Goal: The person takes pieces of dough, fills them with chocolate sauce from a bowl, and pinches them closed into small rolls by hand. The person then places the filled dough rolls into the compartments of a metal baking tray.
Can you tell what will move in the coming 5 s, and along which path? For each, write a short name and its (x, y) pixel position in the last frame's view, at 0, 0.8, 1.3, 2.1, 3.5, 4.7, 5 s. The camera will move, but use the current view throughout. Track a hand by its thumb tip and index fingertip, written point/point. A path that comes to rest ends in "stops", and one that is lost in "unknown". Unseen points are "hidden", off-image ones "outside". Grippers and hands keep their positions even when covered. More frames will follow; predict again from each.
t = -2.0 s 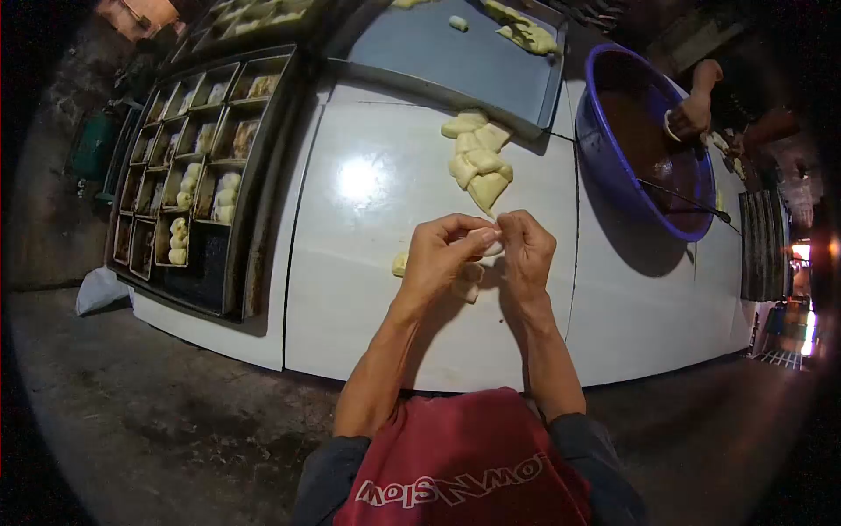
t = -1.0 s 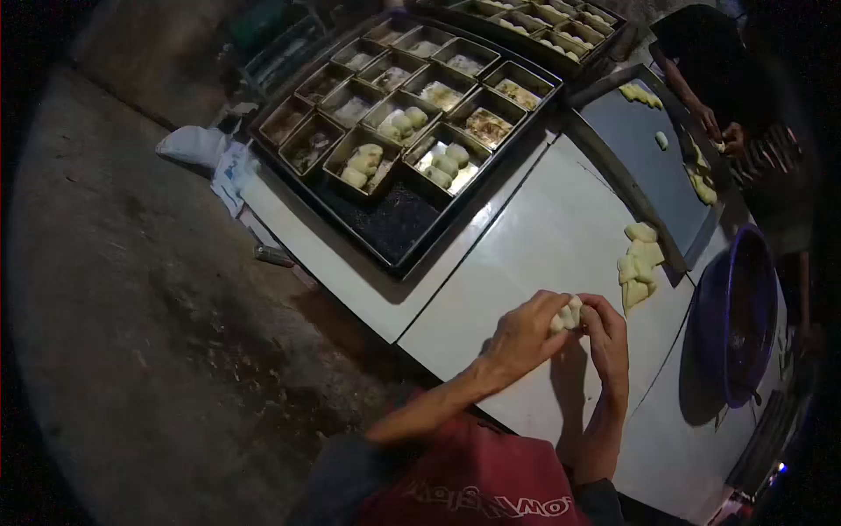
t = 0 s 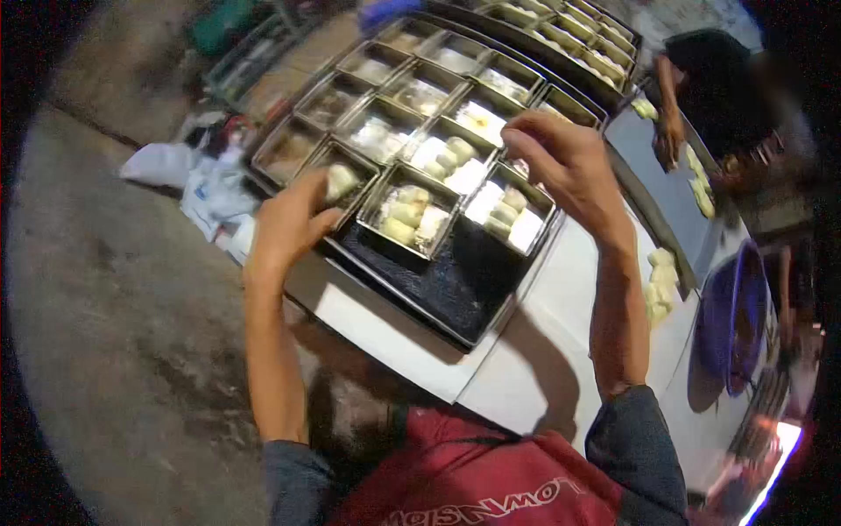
pale dough piece / roll: hidden (636, 371) (649, 379) (666, 385) (725, 341) (680, 340) (676, 355)
left hand: (336, 211)/(325, 172) (630, 374)/(622, 355) (635, 367)/(631, 363) (605, 366)/(616, 336) (693, 371)/(690, 356) (683, 347)/(678, 336) (692, 342)/(685, 338)
right hand: (508, 141)/(506, 134) (626, 377)/(628, 363) (641, 374)/(636, 365) (673, 382)/(669, 369) (725, 344)/(723, 345) (679, 359)/(691, 344) (686, 354)/(682, 347)

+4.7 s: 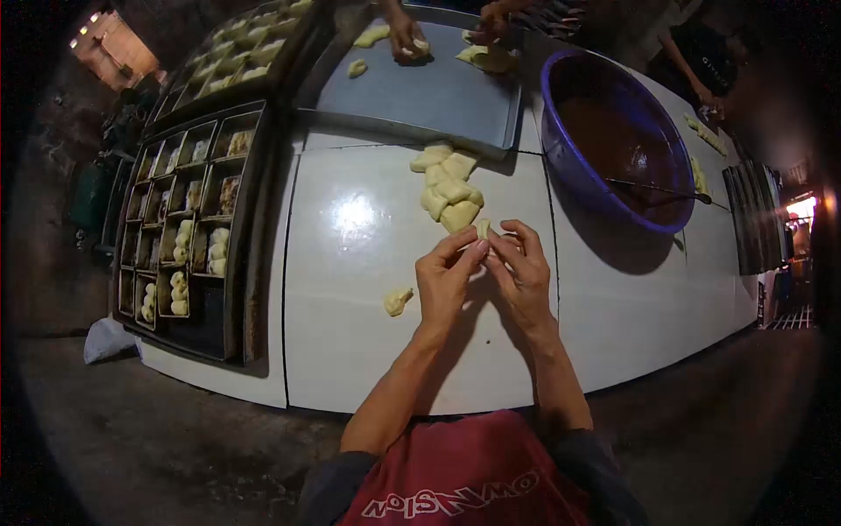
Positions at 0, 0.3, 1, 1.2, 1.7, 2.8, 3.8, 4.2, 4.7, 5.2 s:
pale dough piece / roll: (482, 234) (482, 257) (479, 270) (468, 277) (479, 296) stops
pale dough piece / roll: hidden hidden hidden hidden hidden (495, 248) (573, 282) (607, 284) (602, 272) (622, 171)
pale dough piece / roll: hidden hidden hidden hidden hidden (466, 229) (533, 260) (557, 273) stops
left hand: (479, 244)/(477, 233) (474, 232)/(477, 231) (480, 269)/(483, 255) (466, 262)/(470, 263) (446, 222)/(455, 200) (463, 193)/(468, 183) (560, 278)/(571, 258) (581, 296)/(579, 254) (605, 263)/(595, 219) (581, 253)/(570, 228)
right hand: (485, 261)/(490, 232) (481, 250)/(476, 244) (487, 254)/(495, 256) (479, 262)/(481, 254) (483, 242)/(492, 235) (498, 237)/(500, 237) (566, 281)/(565, 273) (628, 287)/(617, 269) (596, 272)/(602, 263) (629, 160)/(626, 162)

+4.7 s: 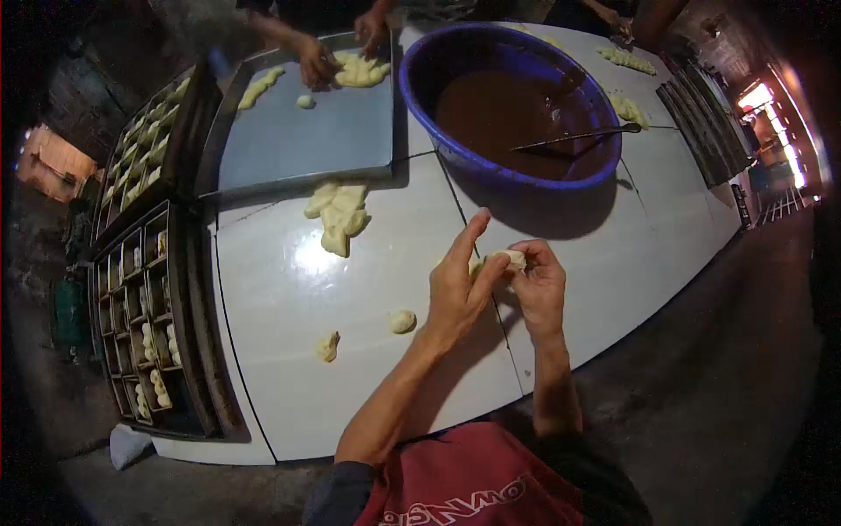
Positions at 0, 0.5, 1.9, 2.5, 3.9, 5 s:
pale dough piece / roll: (513, 260) (511, 140) (380, 258) (384, 268) (392, 303) (392, 303)
pale dough piece / roll: hidden hidden hidden hidden (491, 279) (517, 270)
left hand: (501, 256)/(476, 210) (480, 250)/(466, 224) (359, 262)/(363, 252) (375, 280)/(376, 263) (466, 285)/(472, 268) (501, 273)/(472, 225)
right hand: (501, 266)/(509, 252) (510, 124)/(510, 127) (378, 272)/(374, 256) (389, 291)/(379, 274) (484, 281)/(490, 277) (511, 273)/(526, 256)

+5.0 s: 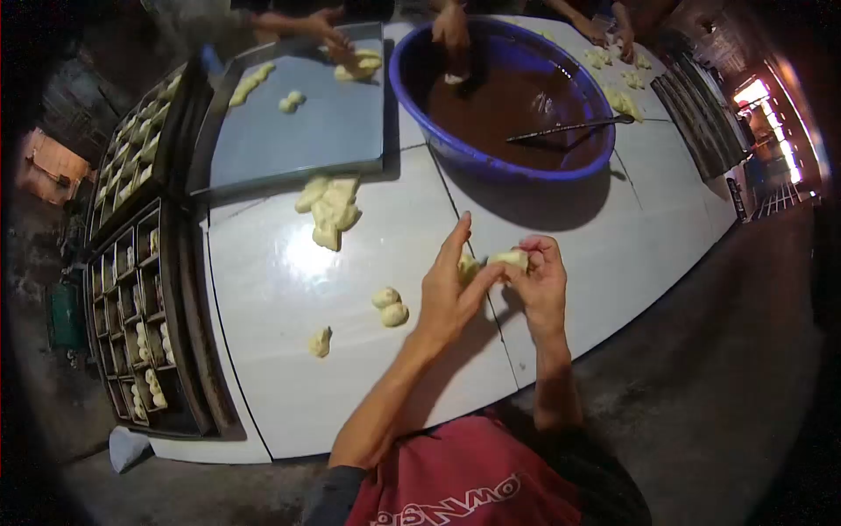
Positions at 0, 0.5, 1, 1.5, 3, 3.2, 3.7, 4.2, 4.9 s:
pale dough piece / roll: (393, 314) (393, 314) (393, 314) (393, 314) (393, 314) (393, 314) (384, 316) (140, 407) (117, 415)
pale dough piece / roll: (385, 297) (385, 297) (385, 297) (385, 297) (385, 297) (385, 297) (380, 304) (136, 393) (114, 408)
pale dough piece / roll: (510, 262) (515, 126) (492, 129) (407, 216) (331, 297) (341, 290) (333, 327) (108, 413) (108, 404)
left hand: (494, 265)/(464, 217) (517, 246)/(488, 204) (470, 240)/(466, 227) (401, 223)/(408, 218) (351, 266)/(363, 256) (342, 292)/(326, 274) (390, 317)/(335, 291) (152, 406)/(113, 392) (129, 406)/(123, 397)
right hand: (504, 265)/(519, 247) (525, 114)/(518, 120) (485, 118)/(485, 129) (427, 232)/(425, 193) (371, 288)/(363, 267) (379, 277)/(369, 262) (365, 301)/(367, 303) (135, 374)/(136, 365) (105, 396)/(103, 388)

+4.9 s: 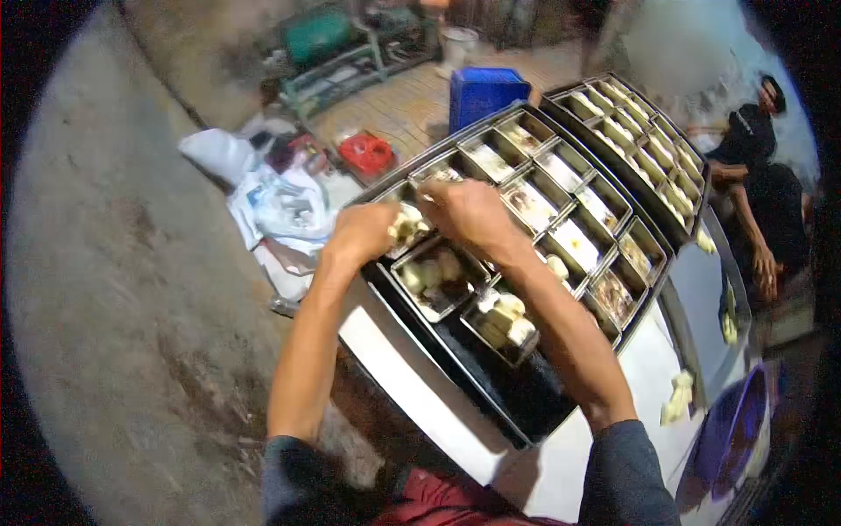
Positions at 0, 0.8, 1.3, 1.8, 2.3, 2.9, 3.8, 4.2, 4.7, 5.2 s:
pale dough piece / roll: (396, 235) (555, 329) stops
pale dough piece / roll: (406, 227) (583, 329) stops
pale dough piece / roll: (415, 218) (607, 330) stops
pale dough piece / roll: (657, 488) (658, 486) (659, 488) (679, 483) (730, 464) (732, 458) (675, 455) (669, 465) (670, 472) (648, 480)
left hand: (390, 234)/(392, 215) (654, 481)/(673, 457) (671, 488)/(668, 483) (698, 491)/(712, 454) (686, 494)/(695, 470) (691, 483)/(690, 476) (681, 458)/(678, 452) (685, 457)/(678, 452) (680, 469)/(679, 463) (674, 464)/(672, 446)
right hand: (423, 207)/(428, 194) (661, 490)/(672, 483) (674, 491)/(673, 481) (682, 488)/(688, 483) (740, 464)/(741, 461) (738, 453)/(735, 452) (675, 467)/(682, 459) (671, 477)/(676, 465) (683, 470)/(682, 472) (652, 483)/(651, 478)

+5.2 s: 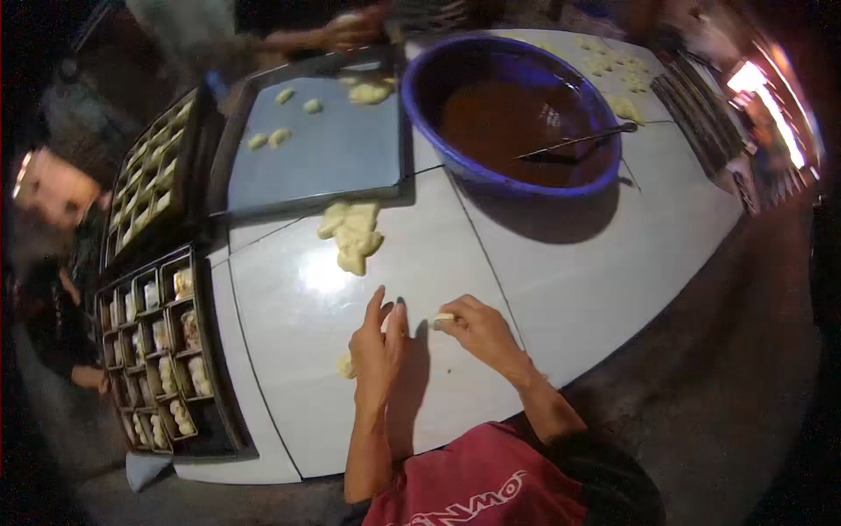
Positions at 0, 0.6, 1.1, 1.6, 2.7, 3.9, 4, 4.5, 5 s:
pale dough piece / roll: hidden hidden hidden (406, 272) (465, 280) (526, 149) (541, 154) (446, 258) (416, 281)
left hand: (398, 308)/(380, 292) (347, 258)/(342, 238) (366, 280)/(357, 275) (396, 286)/(383, 246) (442, 272)/(407, 228) (484, 254)/(478, 241) (500, 244)/(495, 231) (416, 261)/(423, 260) (401, 267)/(405, 268)
right hand: (441, 326)/(446, 314) (372, 249)/(365, 238) (373, 256)/(372, 241) (399, 276)/(395, 266) (462, 279)/(462, 262) (523, 142)/(523, 150) (541, 128)/(535, 138) (459, 268)/(454, 234) (419, 284)/(416, 265)

